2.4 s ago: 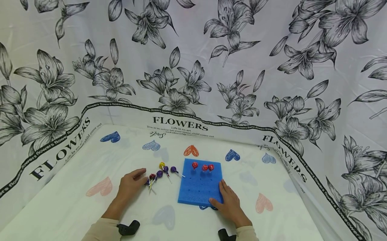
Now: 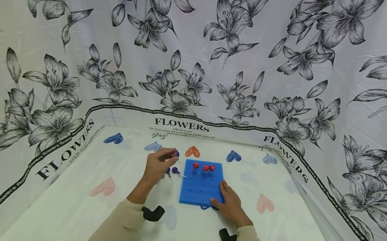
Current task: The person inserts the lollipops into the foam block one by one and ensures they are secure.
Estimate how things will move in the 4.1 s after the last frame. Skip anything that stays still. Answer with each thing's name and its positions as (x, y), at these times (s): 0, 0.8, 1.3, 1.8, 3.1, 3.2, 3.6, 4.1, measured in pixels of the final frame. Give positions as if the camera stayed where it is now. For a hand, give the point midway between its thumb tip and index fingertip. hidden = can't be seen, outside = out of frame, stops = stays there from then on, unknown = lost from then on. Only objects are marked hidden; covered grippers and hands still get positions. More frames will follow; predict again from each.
purple and red lollipop: (176, 154) (207, 165) (212, 172) (213, 174) stops
left hand: (172, 155) (205, 167) (210, 172) (211, 174) (212, 176) (212, 176) (212, 174) (195, 160)

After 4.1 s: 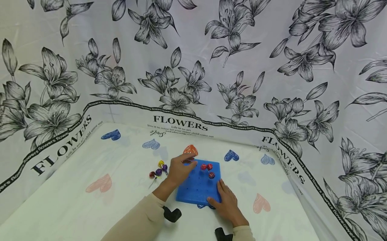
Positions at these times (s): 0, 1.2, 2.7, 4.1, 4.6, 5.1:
dark red lollipop: (152, 175) hidden (150, 165) (187, 160) (192, 161) (196, 166)
left hand: (193, 159) (150, 167) (147, 165) (185, 160) (191, 161) (195, 166)

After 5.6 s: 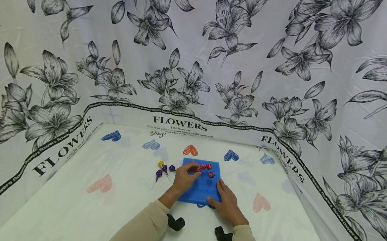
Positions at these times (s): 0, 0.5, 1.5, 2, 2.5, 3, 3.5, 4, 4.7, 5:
yellow and red lollipop: (161, 164) (161, 164) (161, 164) (161, 164) (161, 164) (161, 164) (160, 163) (156, 155) (162, 144) (171, 144)
left hand: (197, 170) (198, 171) (197, 173) (170, 155) (152, 152) (155, 157) (156, 160) (152, 154) (160, 145) (167, 145)

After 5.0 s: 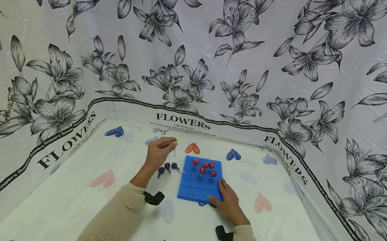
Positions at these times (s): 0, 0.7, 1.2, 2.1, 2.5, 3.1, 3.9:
yellow and red lollipop: (175, 142) (187, 151) (190, 159) (192, 166) (193, 169) stops
left hand: (171, 142) (184, 152) (187, 160) (190, 167) (190, 171) (182, 161) (155, 149)

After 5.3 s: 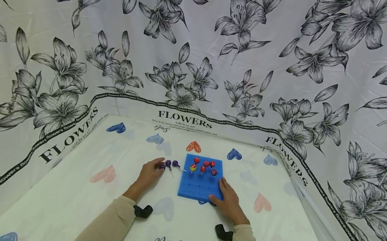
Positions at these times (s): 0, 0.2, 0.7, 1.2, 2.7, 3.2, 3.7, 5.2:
purple and red lollipop: (162, 166) (162, 164) (162, 158) (170, 155) (212, 164) (213, 174) stops
left hand: (159, 165) (158, 163) (159, 159) (167, 156) (209, 165) (211, 175) (211, 180) (211, 177)

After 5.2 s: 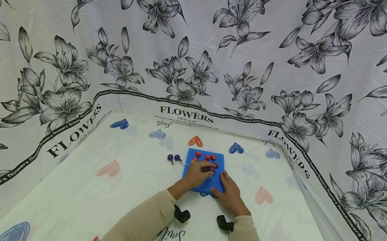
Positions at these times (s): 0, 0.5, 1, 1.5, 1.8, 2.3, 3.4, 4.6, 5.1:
left hand: (211, 170) (210, 169) (209, 168) (210, 171) (210, 172) (212, 172) (210, 171) (207, 166) (181, 144)

